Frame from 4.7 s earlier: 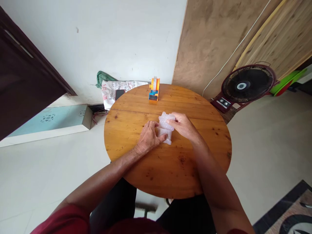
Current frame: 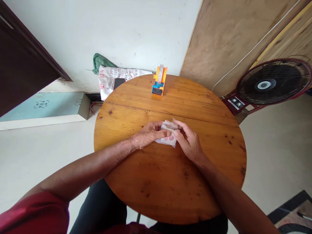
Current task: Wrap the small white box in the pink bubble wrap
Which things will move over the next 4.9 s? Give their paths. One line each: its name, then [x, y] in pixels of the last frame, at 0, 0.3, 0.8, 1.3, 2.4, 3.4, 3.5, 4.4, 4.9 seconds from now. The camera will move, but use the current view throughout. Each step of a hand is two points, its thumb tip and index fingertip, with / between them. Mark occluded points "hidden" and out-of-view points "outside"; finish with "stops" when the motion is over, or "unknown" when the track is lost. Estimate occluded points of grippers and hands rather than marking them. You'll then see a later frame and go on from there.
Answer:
small white box with red logo: [168, 136] [169, 137] [170, 141] [172, 141] [168, 136] [171, 135] [171, 133] [173, 131] [173, 131]
left hand: [175, 134]/[177, 130] [175, 135]/[176, 131] [175, 140]/[177, 133] [177, 143]/[177, 136] [174, 130]/[173, 130] [173, 128]/[173, 126] [171, 126]/[171, 123] [172, 132]/[171, 125] [173, 131]/[172, 125]
right hand: [175, 132]/[173, 121] [176, 134]/[179, 117] [182, 127]/[181, 121] [181, 132]/[178, 134] [176, 136]/[169, 135] [168, 141]/[169, 126] [169, 139]/[171, 126] [172, 136]/[172, 126] [171, 136]/[170, 128]

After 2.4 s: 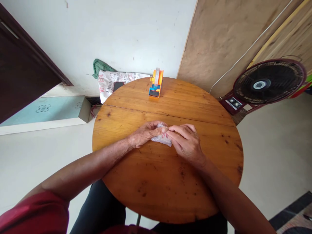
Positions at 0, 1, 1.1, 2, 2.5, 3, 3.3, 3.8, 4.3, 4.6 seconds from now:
pink bubble wrap sheet: [162, 135] [164, 134] [165, 133] stops
small white box with red logo: [163, 136] [165, 134] [166, 132] [168, 131] stops
left hand: [168, 130]/[169, 130] [168, 128]/[168, 126] [166, 126]/[167, 123] [167, 131]/[167, 125] [168, 131]/[168, 125] [168, 131]/[167, 125] [168, 132]/[167, 125] [165, 132]/[164, 123] [166, 133]/[166, 125] [158, 133]/[163, 123]
right hand: [171, 136]/[164, 135] [164, 141]/[165, 127] [165, 139]/[166, 127] [168, 136]/[168, 126] [167, 136]/[166, 128] [167, 136]/[169, 123] [168, 136]/[168, 124] [173, 140]/[174, 128] [172, 137]/[172, 131] [175, 139]/[172, 129]

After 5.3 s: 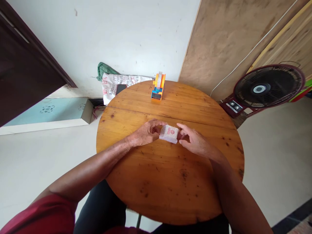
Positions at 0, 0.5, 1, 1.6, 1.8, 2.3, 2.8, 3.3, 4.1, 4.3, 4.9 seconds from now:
left hand: [160, 138]/[168, 127] [162, 135]/[167, 128] [162, 126]/[163, 120] [174, 134]/[173, 122] [174, 134]/[173, 121] [171, 127]/[169, 117] [172, 131]/[173, 119] [173, 129]/[174, 120] [170, 125]/[171, 118] [170, 125]/[170, 118] [172, 129]/[173, 120]
right hand: [181, 141]/[175, 125] [178, 139]/[170, 131] [180, 126]/[179, 117] [177, 129]/[176, 116] [176, 129]/[175, 116] [184, 124]/[180, 115] [176, 130]/[173, 117] [177, 128]/[172, 117] [177, 129]/[174, 117] [177, 128]/[174, 117] [175, 131]/[172, 118]

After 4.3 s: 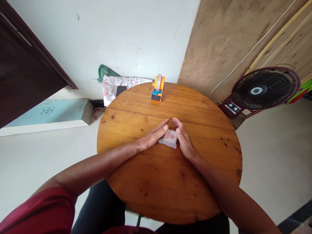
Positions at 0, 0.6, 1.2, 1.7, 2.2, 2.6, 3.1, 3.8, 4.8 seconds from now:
left hand: [169, 126]/[169, 119] [171, 129]/[172, 121] [171, 131]/[172, 121] [169, 139]/[170, 119] [169, 139]/[170, 121] [168, 141]/[171, 123] [169, 142]/[171, 124] [168, 142]/[169, 124] [171, 141]/[171, 128]
right hand: [176, 129]/[173, 118] [174, 131]/[171, 119] [172, 132]/[171, 119] [169, 136]/[169, 124] [167, 140]/[167, 128] [169, 136]/[168, 131] [173, 131]/[171, 134] [172, 133]/[171, 133] [175, 129]/[173, 132]

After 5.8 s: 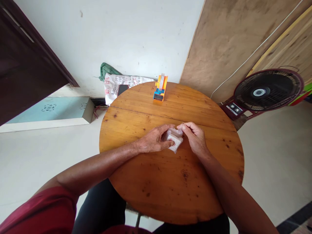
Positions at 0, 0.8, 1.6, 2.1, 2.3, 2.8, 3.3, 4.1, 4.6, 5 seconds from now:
pink bubble wrap sheet: [174, 139] [175, 140] [173, 142] [168, 146] [168, 145] [170, 145] [171, 139] [171, 138] [171, 134] [173, 134]
left hand: [175, 144]/[178, 130] [175, 147]/[180, 126] [174, 135]/[175, 134] [172, 130]/[167, 133] [173, 130]/[168, 133] [172, 127]/[167, 128] [171, 133]/[173, 130] [170, 133]/[174, 127] [170, 131]/[169, 126] [167, 128]/[168, 127]
right hand: [183, 126]/[179, 128] [187, 123]/[183, 127] [188, 122]/[184, 126] [180, 132]/[172, 125] [175, 138]/[170, 133] [175, 132]/[173, 133] [177, 129]/[176, 132] [174, 134]/[175, 134] [181, 128]/[180, 132] [182, 127]/[182, 131]

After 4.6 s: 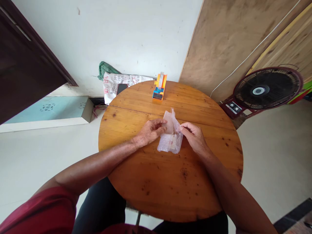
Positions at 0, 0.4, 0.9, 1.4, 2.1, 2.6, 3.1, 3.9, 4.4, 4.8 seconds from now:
pink bubble wrap sheet: [171, 133] [172, 133] [176, 133] [172, 133] [169, 132] [170, 133] [170, 133] [165, 134] [164, 140] [164, 140]
left hand: [170, 130]/[168, 125] [167, 127]/[167, 126] [175, 148]/[184, 135] [167, 127]/[164, 136] [157, 123]/[152, 127] [164, 133]/[164, 132] [161, 125]/[159, 127] [167, 143]/[160, 146] [159, 147]/[158, 149] [159, 140]/[167, 133]
right hand: [180, 127]/[179, 131] [182, 126]/[182, 130] [180, 129]/[178, 132] [181, 128]/[180, 131] [186, 132]/[185, 133] [180, 135]/[175, 136] [179, 138]/[180, 143] [175, 144]/[170, 132] [171, 150]/[167, 138] [172, 147]/[169, 138]

